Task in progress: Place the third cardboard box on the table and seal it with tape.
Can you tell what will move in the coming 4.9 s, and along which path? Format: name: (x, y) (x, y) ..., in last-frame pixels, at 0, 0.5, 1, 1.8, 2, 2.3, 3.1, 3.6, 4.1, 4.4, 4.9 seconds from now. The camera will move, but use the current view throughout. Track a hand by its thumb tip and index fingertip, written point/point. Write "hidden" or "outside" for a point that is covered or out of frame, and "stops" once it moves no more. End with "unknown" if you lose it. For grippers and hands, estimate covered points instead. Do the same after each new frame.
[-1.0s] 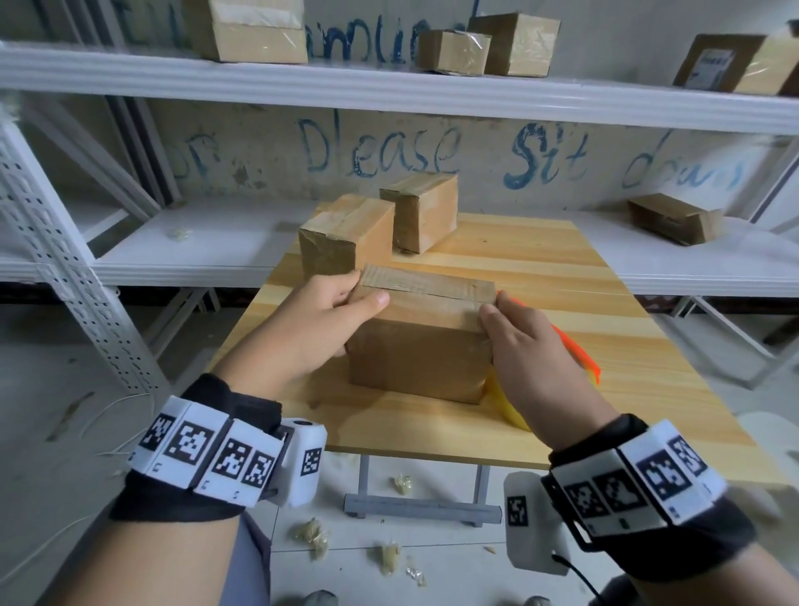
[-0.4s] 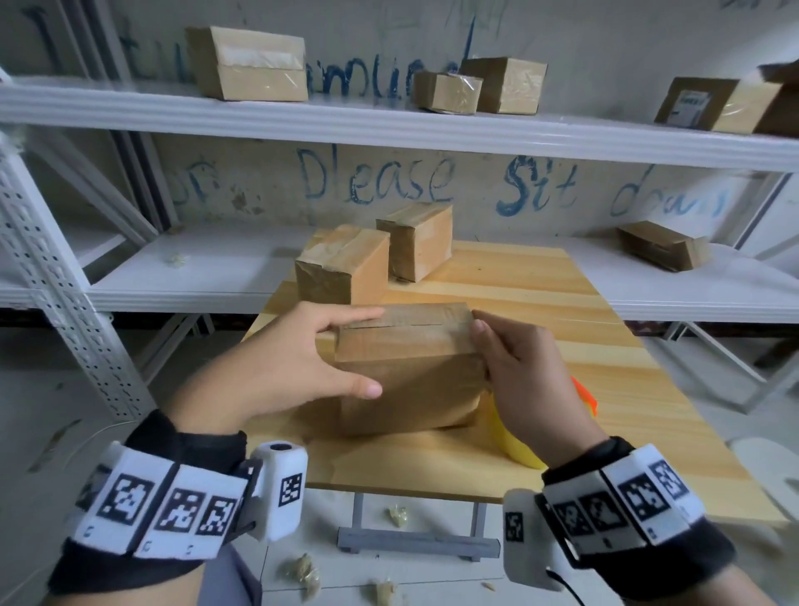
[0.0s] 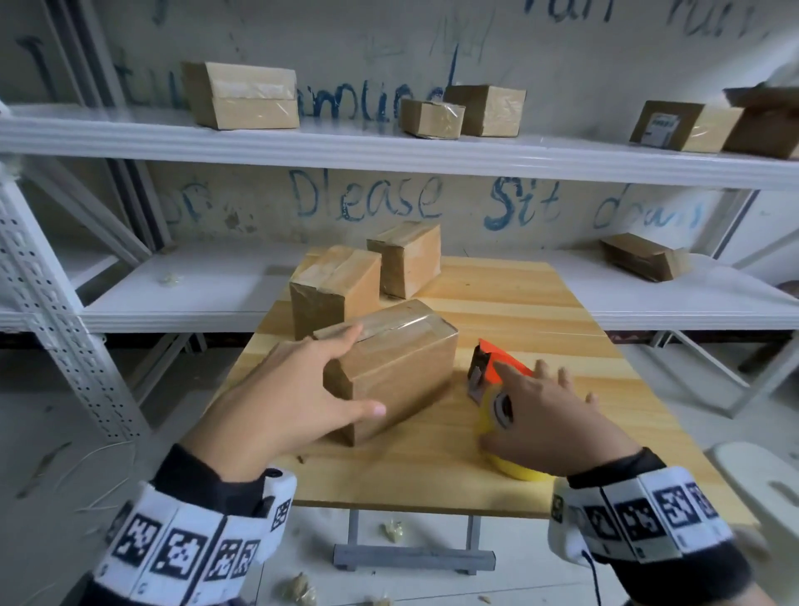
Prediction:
taped brown cardboard box: (390, 367) (416, 350) (418, 351) (418, 351) (418, 351) (418, 351) (418, 351) (418, 351) (424, 353) (453, 314) (458, 311)
taped brown cardboard box: (336, 290) (336, 290) (336, 290) (342, 287) (343, 288) (318, 288) (321, 291) (314, 288) (322, 289) (329, 298) (340, 302)
taped brown cardboard box: (406, 259) (406, 259) (406, 259) (396, 249) (393, 248) (397, 240) (386, 247) (340, 261) (361, 243) stops
orange dispenser with yellow tape roll: (506, 410) (542, 386) (536, 373) stops
left hand: (388, 407)/(361, 313) (429, 378)/(387, 313) (373, 331)/(378, 272) (342, 306)/(357, 266) (311, 296)/(357, 262) (290, 291)/(339, 258) (294, 292)/(336, 259) (335, 316)/(336, 247) (324, 299)/(362, 269) (322, 295)/(378, 272) (345, 301)/(383, 276)
right hand: (474, 439)/(486, 367) (509, 399)/(535, 353) (452, 303)/(477, 256) (424, 238)/(398, 233) (413, 238)/(397, 245) (422, 244)/(411, 253) (405, 240)/(415, 245) (375, 271)/(378, 283) (413, 360)/(421, 291) (455, 314)/(423, 303) (459, 328)/(414, 278)

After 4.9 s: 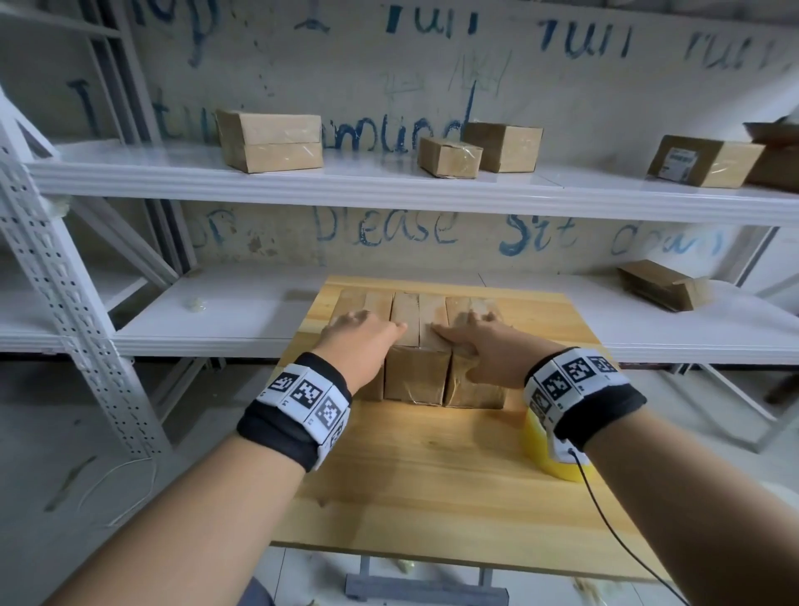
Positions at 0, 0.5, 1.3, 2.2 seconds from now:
left hand: (365, 345)/(402, 318) (399, 363)/(391, 319) (411, 348)/(414, 333) (412, 346)/(409, 333)
right hand: (475, 372)/(432, 321) (446, 389)/(452, 312) (436, 356)/(431, 350) (446, 344)/(442, 351)

